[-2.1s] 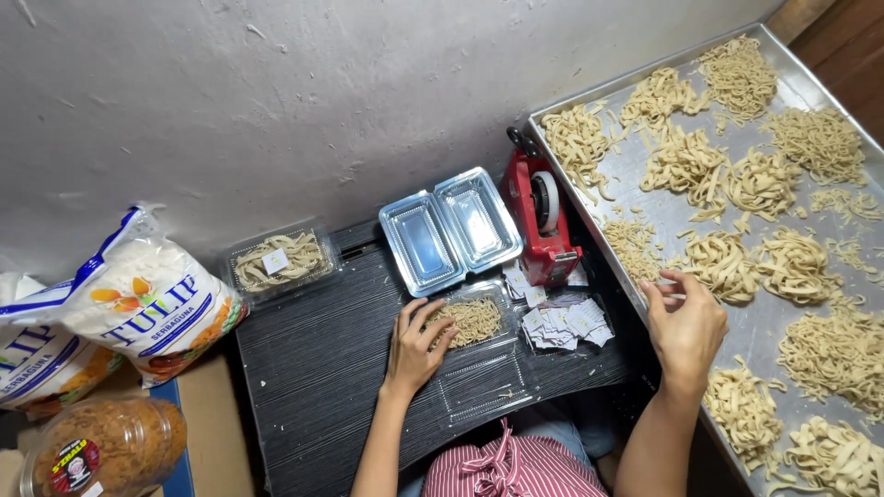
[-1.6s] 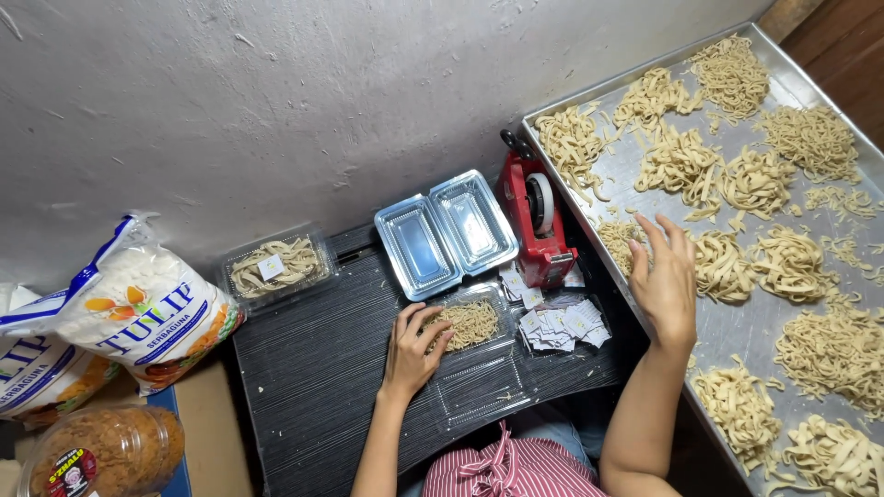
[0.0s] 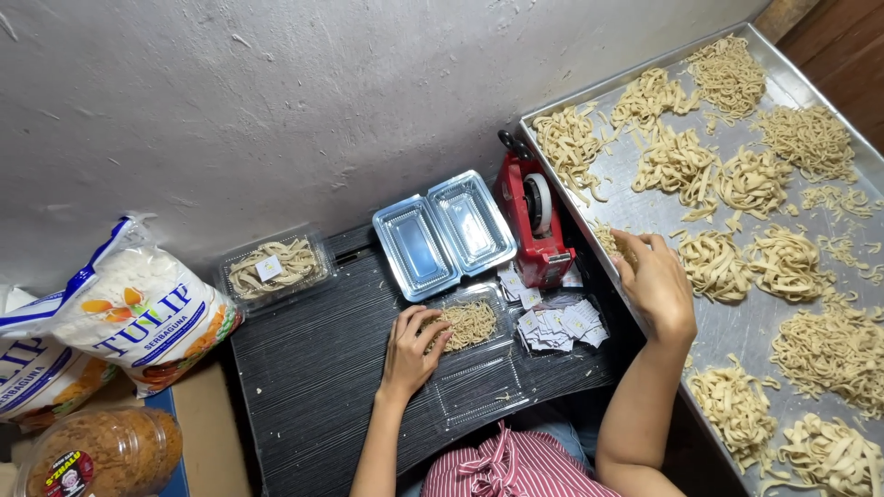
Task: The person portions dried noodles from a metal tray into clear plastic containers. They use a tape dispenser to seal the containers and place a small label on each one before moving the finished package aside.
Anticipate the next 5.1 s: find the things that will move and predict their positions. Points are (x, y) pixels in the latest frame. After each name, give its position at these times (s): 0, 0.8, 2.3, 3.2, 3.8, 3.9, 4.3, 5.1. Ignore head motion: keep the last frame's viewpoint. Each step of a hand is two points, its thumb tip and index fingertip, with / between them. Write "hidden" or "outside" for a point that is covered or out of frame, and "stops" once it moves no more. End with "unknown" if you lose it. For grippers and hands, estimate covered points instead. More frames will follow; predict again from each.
right hand: (614, 261)/(611, 236) (655, 240)/(669, 233) (457, 318)/(452, 309) (591, 302)/(579, 292) (646, 250)/(635, 247) (658, 243)/(653, 233) (603, 223)/(596, 209) (692, 371)/(691, 321)

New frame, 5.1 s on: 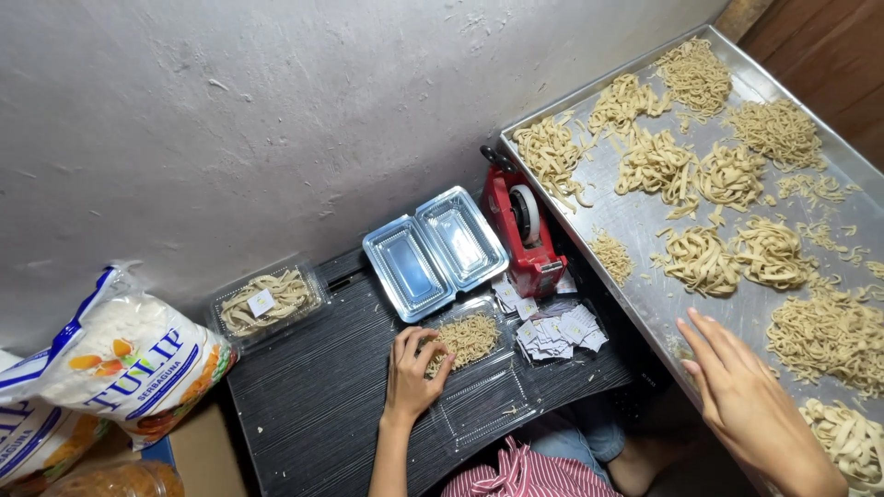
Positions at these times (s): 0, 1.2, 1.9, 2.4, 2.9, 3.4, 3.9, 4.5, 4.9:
handful of thin dried noodles: (610, 257) (608, 253) (624, 242) (632, 234) (577, 256) (459, 321) (478, 332) (445, 352) (445, 356)
left hand: (453, 356)/(444, 351) (455, 352)/(446, 349) (455, 358)/(446, 346) (455, 357)/(447, 348) (446, 347)/(445, 350) (431, 344)/(434, 335) (433, 345)/(430, 347) (448, 348)/(441, 337) (445, 349)/(445, 339)
right hand: (685, 371)/(680, 321) (601, 246)/(603, 254) (616, 211)/(622, 244) (626, 189)/(626, 227) (550, 232)/(572, 252) (430, 309)/(455, 321) (423, 331)/(434, 333) (447, 347)/(437, 336) (451, 342)/(445, 332)

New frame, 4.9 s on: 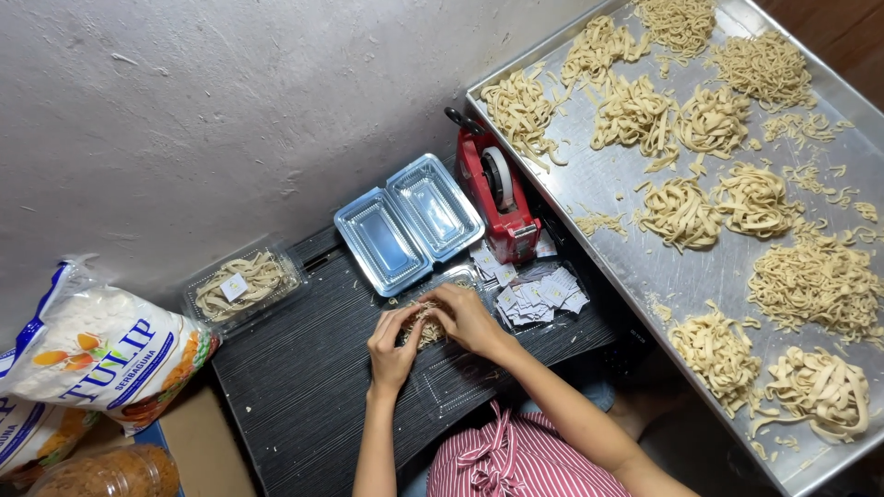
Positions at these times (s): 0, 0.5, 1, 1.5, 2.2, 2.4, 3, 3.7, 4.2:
handful of thin dried noodles: (425, 326) (433, 322) (437, 311) (436, 307) (435, 309) stops
left hand: (422, 319)/(421, 309) (415, 320)/(422, 309) (432, 331)/(412, 309) (431, 335)/(424, 306) (428, 332)/(421, 300) (421, 331)/(419, 312) (429, 336)/(396, 307) (447, 334)/(404, 301) (441, 339)/(410, 304)
right hand: (428, 312)/(422, 302) (443, 311)/(429, 307) (450, 332)/(454, 291) (437, 330)/(440, 299) (443, 316)/(423, 297) (443, 316)/(428, 306) (462, 309)/(437, 294) (570, 266)/(584, 238) (572, 227)/(563, 202)

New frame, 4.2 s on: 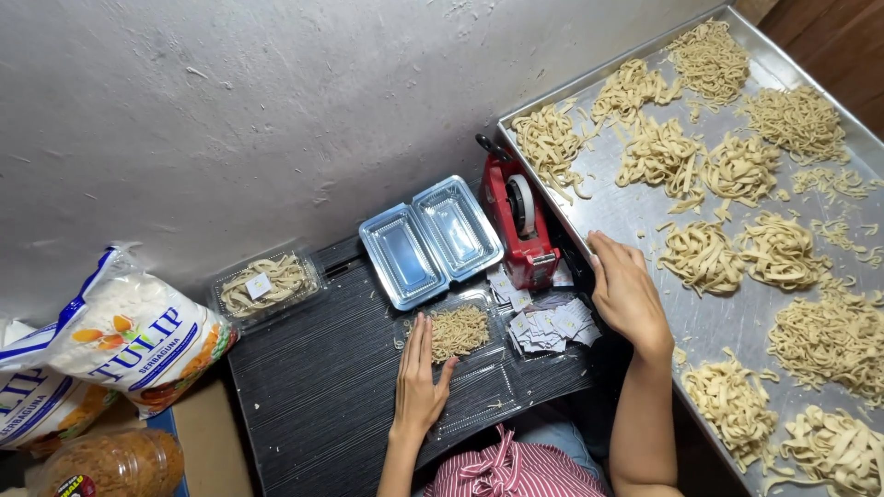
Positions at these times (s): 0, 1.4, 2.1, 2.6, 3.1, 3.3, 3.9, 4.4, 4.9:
clear plastic clamshell container: (456, 333) (446, 334) (444, 340) (442, 342) (440, 341) (434, 356) (412, 378) (399, 371) (354, 381)
handful of thin dried noodles: (457, 333) (457, 333) (457, 333) (448, 337) (444, 336) (440, 351) (418, 371) (404, 367) (360, 376)
left hand: (455, 357)/(428, 319) (429, 371)/(388, 348) (384, 400)/(375, 377) (466, 373)/(437, 349) (454, 382)/(407, 368) (443, 401)/(395, 376) (432, 454)/(361, 412) (377, 420)/(362, 398) (325, 438)/(309, 418)
right hand: (595, 261)/(588, 235) (472, 323)/(473, 321) (519, 330)/(511, 323) (522, 334)/(512, 334) (489, 316)/(468, 296) (472, 336)/(465, 320) (439, 393)/(426, 352) (505, 428)/(503, 382) (398, 358)/(421, 310)

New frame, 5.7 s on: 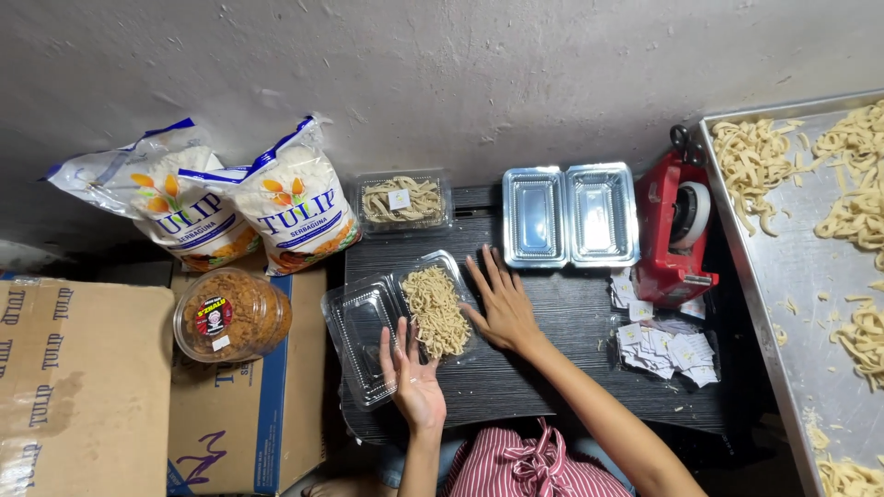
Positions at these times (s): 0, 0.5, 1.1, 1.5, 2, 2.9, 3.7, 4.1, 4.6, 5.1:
clear plastic clamshell container: (435, 312) (451, 316) (508, 333) (512, 335) (520, 341) (545, 324) stops
handful of thin dried noodles: (435, 312) (451, 316) (509, 333) (512, 334) (520, 340) (544, 325) stops
strip of clear tape: hidden hidden hidden hidden hidden hidden (704, 262) (706, 273) (700, 282) (695, 281)
left hand: (400, 352)/(386, 328) (411, 351)/(401, 327) (473, 347)/(467, 320) (492, 365)/(478, 328) (540, 400)/(512, 353) (580, 411)/(574, 353) (577, 403)/(575, 352) stops
right hand: (458, 304)/(468, 255) (520, 324)/(501, 301) (557, 321)/(553, 316) (519, 355)/(508, 330) (541, 350)/(535, 341) (716, 286)/(716, 273) (708, 265)/(709, 256) (710, 271)/(728, 266) (701, 286)/(711, 286) (693, 285)/(690, 286)

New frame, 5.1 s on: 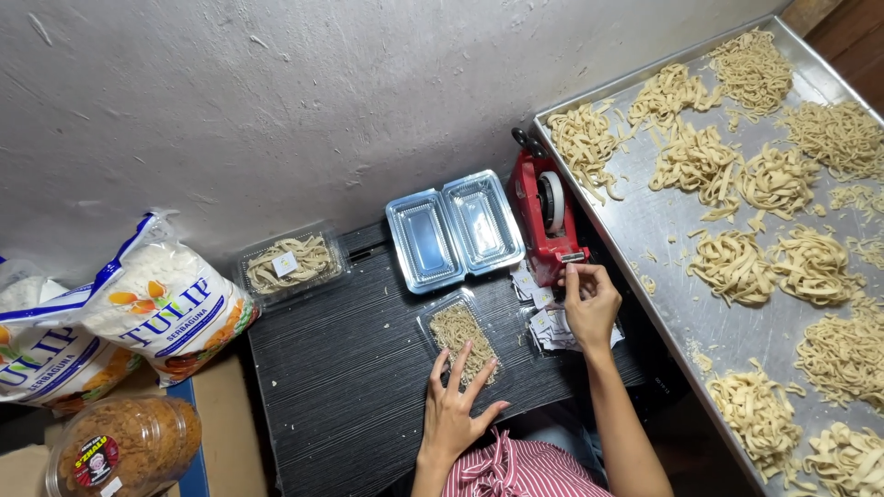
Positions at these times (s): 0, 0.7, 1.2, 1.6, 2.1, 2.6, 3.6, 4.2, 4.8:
clear plastic clamshell container: (461, 342) (448, 334) (441, 343) (441, 344) (440, 344) (441, 345) (464, 332) stops
handful of thin dried noodles: (461, 342) (449, 334) (441, 343) (441, 343) (440, 344) (441, 345) (464, 332) stops
strip of clear tape: (570, 264) (505, 327) (475, 350) (474, 350) (478, 348) (473, 357) hidden hidden hidden
left hand: (508, 404)/(494, 359) (481, 377)/(469, 351) (470, 377)/(470, 367) (468, 375)/(470, 369) (468, 376)/(468, 369) (468, 379)/(469, 371) (476, 370)/(471, 348) stops
right hand: (569, 268)/(568, 269) (505, 331)/(504, 335) (472, 357)/(476, 364) (470, 355)/(477, 368) (478, 351)/(480, 354) (474, 360)/(469, 366) (576, 312)/(571, 309) (574, 304)/(575, 299) (583, 315)/(579, 305)

